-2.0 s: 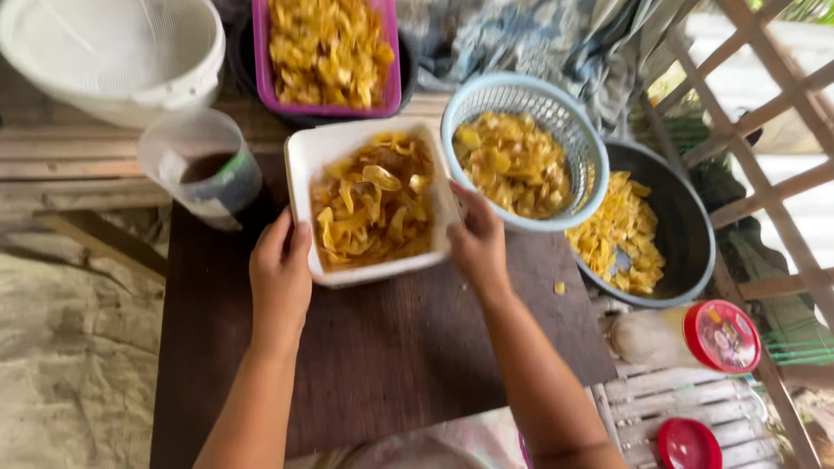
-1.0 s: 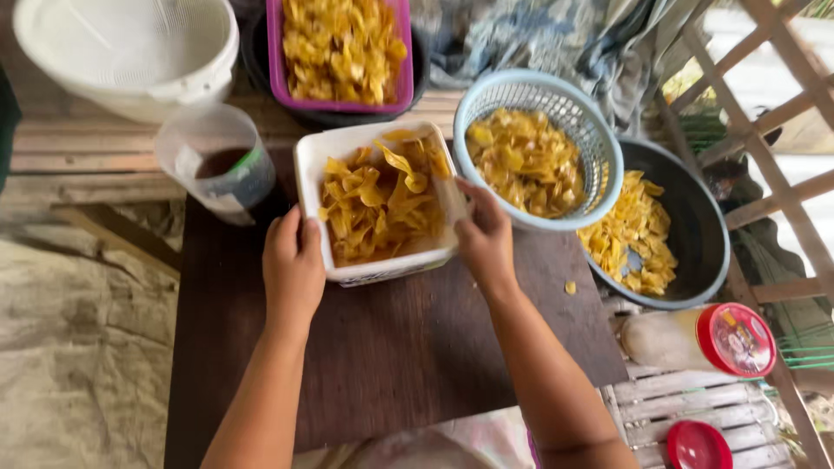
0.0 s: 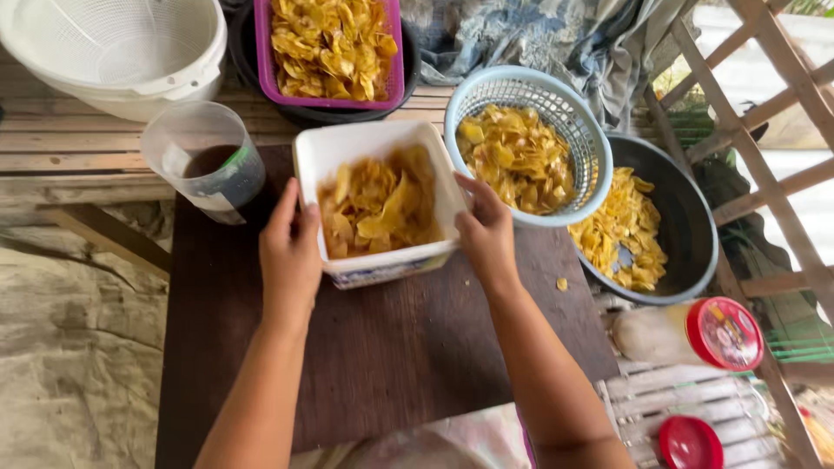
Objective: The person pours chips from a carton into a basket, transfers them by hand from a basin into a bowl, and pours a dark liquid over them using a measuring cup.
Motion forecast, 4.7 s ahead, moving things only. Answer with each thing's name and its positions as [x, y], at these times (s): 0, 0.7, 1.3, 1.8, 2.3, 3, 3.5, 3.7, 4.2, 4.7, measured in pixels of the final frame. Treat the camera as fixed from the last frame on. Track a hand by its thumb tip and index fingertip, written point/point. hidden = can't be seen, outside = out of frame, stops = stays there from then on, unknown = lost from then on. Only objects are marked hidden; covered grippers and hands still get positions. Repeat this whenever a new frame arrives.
white square plastic tub of chips: [380, 202] [377, 177] [376, 192] [383, 195] [382, 202] [385, 214] [385, 210] [377, 200] [385, 200] [395, 191]
left hand: [312, 214]/[299, 192] [307, 198]/[307, 178] [305, 213]/[298, 191] [311, 215]/[300, 191] [309, 224]/[299, 201] [316, 231]/[312, 224] [317, 228]/[313, 217] [309, 221]/[300, 202] [315, 220]/[307, 200] [325, 205]/[320, 191]
right hand: [460, 220]/[458, 180] [460, 215]/[460, 167] [464, 221]/[464, 173] [473, 221]/[471, 175] [472, 229]/[474, 186] [470, 239]/[463, 196] [471, 234]/[468, 190] [463, 231]/[463, 186] [468, 232]/[467, 188] [472, 223]/[472, 180]

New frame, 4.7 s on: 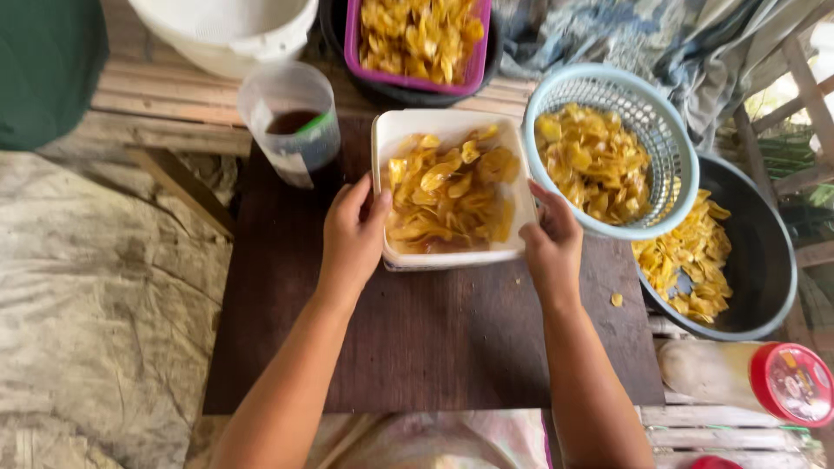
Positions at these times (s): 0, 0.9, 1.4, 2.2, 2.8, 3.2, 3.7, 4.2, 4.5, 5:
white square plastic tub of chips: [453, 190] [454, 193] [460, 201] [455, 206] [447, 211] [457, 199] [456, 186] stops
left hand: [387, 196]/[382, 182] [374, 214]/[365, 181] [379, 219]/[369, 188] [378, 220]/[367, 193] [380, 216]/[372, 201] [382, 218]/[370, 189] [378, 203]/[368, 175] stops
right hand: [526, 231]/[531, 188] [537, 245]/[551, 201] [542, 259]/[557, 215] [530, 256]/[544, 213] [523, 245]/[525, 201] [534, 252]/[550, 209] [533, 242]/[547, 198] [533, 239]/[553, 194] [530, 237]/[538, 193] [528, 232]/[537, 186]

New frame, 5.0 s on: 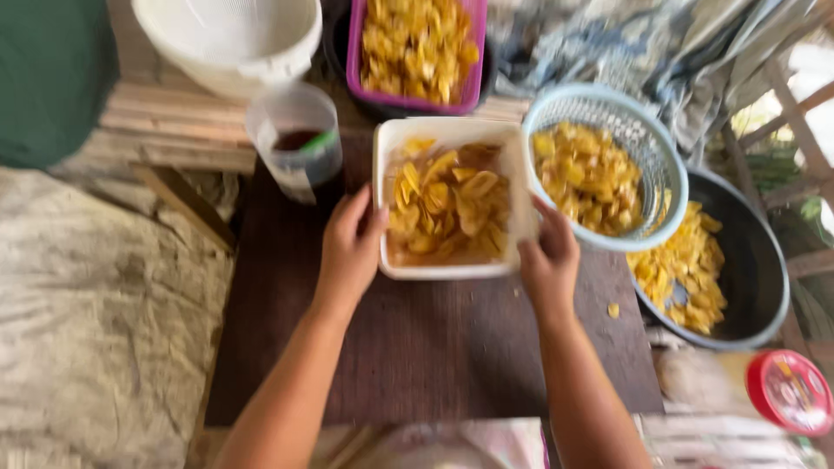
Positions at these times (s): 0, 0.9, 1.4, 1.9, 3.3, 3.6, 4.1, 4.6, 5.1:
white square plastic tub of chips: [453, 198] [459, 212] [459, 219] [455, 229] [453, 207] [449, 206] [456, 204] stops
left hand: [386, 209]/[375, 188] [385, 234]/[372, 201] [385, 240]/[374, 210] [386, 244]/[376, 215] [383, 221]/[374, 200] [384, 214]/[382, 206] [387, 217]/[378, 197] [391, 219]/[377, 194] [387, 224]/[375, 196]
right hand: [526, 242]/[534, 199] [536, 259]/[550, 217] [536, 263]/[549, 225] [529, 265]/[538, 224] [526, 250]/[531, 207] [524, 240]/[526, 201] [526, 246]/[533, 205] [530, 248]/[538, 206] [530, 251]/[540, 209]

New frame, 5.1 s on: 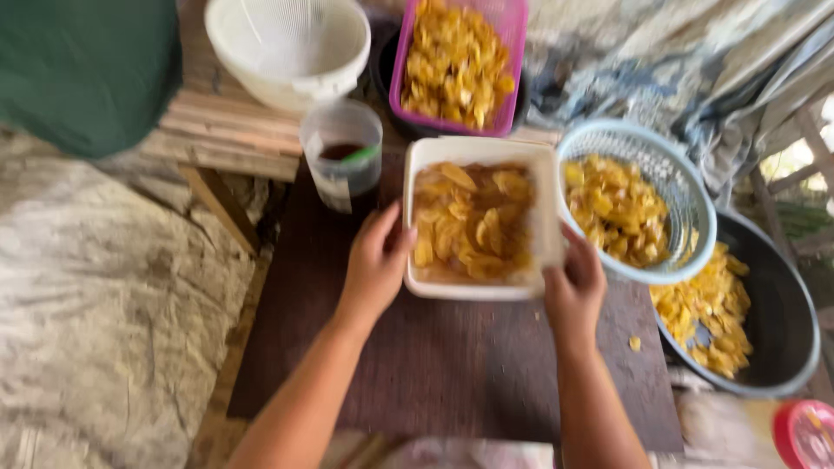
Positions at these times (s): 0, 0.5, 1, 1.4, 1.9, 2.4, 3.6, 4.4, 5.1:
white square plastic tub of chips: [482, 218] [476, 212] [477, 213] [484, 222] [483, 228] [479, 234] [477, 222] [482, 218] [480, 211]
left hand: [414, 230]/[404, 202] [406, 222]/[395, 199] [410, 221]/[399, 199] [412, 238]/[402, 204] [412, 245]/[403, 210] [408, 256]/[400, 221] [409, 229]/[407, 207] [410, 229]/[408, 202] [413, 221]/[412, 195]
right hand: [552, 268]/[564, 227] [548, 265]/[556, 222] [546, 262]/[555, 220] [555, 275]/[572, 234] [556, 280]/[571, 237] [556, 285]/[570, 240] [546, 266]/[554, 226] [557, 266]/[566, 224] [550, 264]/[558, 222]

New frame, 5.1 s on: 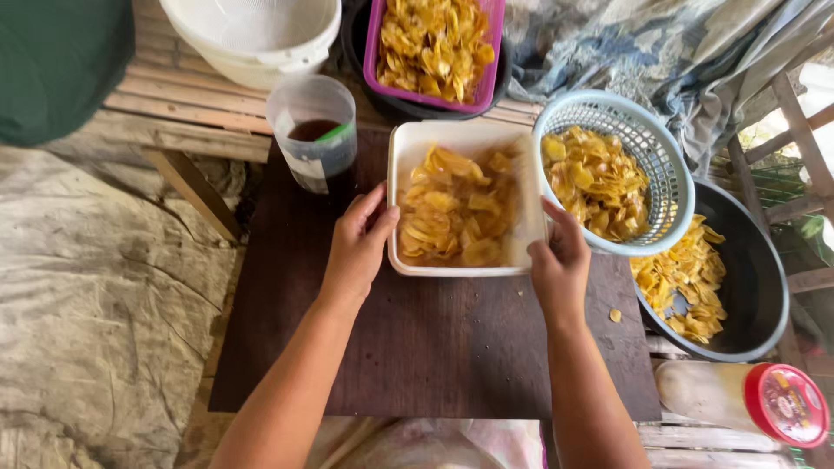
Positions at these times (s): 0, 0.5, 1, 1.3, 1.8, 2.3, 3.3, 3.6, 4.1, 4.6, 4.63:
white square plastic tub of chips: [465, 198] [464, 197] [469, 196] [462, 205] [462, 204] [460, 208] [472, 218] [465, 221] [463, 209] stops
left hand: [398, 211]/[397, 184] [395, 207]/[394, 183] [396, 213]/[391, 184] [394, 212]/[391, 188] [396, 215]/[389, 189] [394, 219]/[390, 194] [404, 236]/[397, 208] [400, 229]/[398, 207] [398, 215]/[394, 193] [399, 207]/[394, 184] [398, 212]/[393, 185]
right hand: [537, 249]/[543, 207] [534, 244]/[543, 203] [541, 246]/[550, 202] [531, 244]/[536, 203] [532, 249]/[537, 209] [528, 248]/[534, 207] [540, 266]/[548, 225] [533, 258]/[537, 220] [534, 246]/[535, 205] [531, 241]/[536, 200] [535, 244]/[542, 203]

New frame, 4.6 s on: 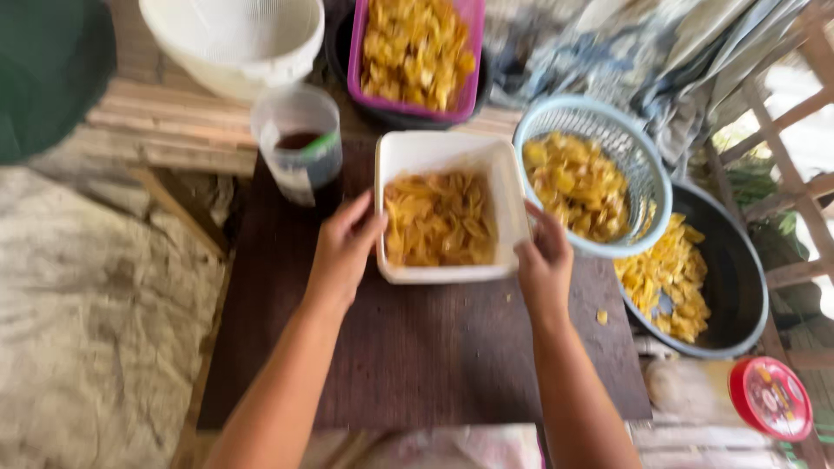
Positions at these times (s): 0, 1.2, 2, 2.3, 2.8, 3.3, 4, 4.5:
left hand: [384, 214]/[379, 188] [381, 216]/[373, 191] [380, 215]/[376, 188] [382, 215]/[383, 193] [382, 217]/[381, 196] [384, 215]/[381, 193] [385, 230]/[376, 199] [383, 232]/[375, 201]
right hand: [521, 245]/[528, 203] [517, 247]/[525, 204] [519, 245]/[525, 202] [516, 244]/[519, 203] [516, 245]/[518, 204] [518, 245]/[521, 203] [526, 261]/[541, 220] [529, 265]/[545, 224]

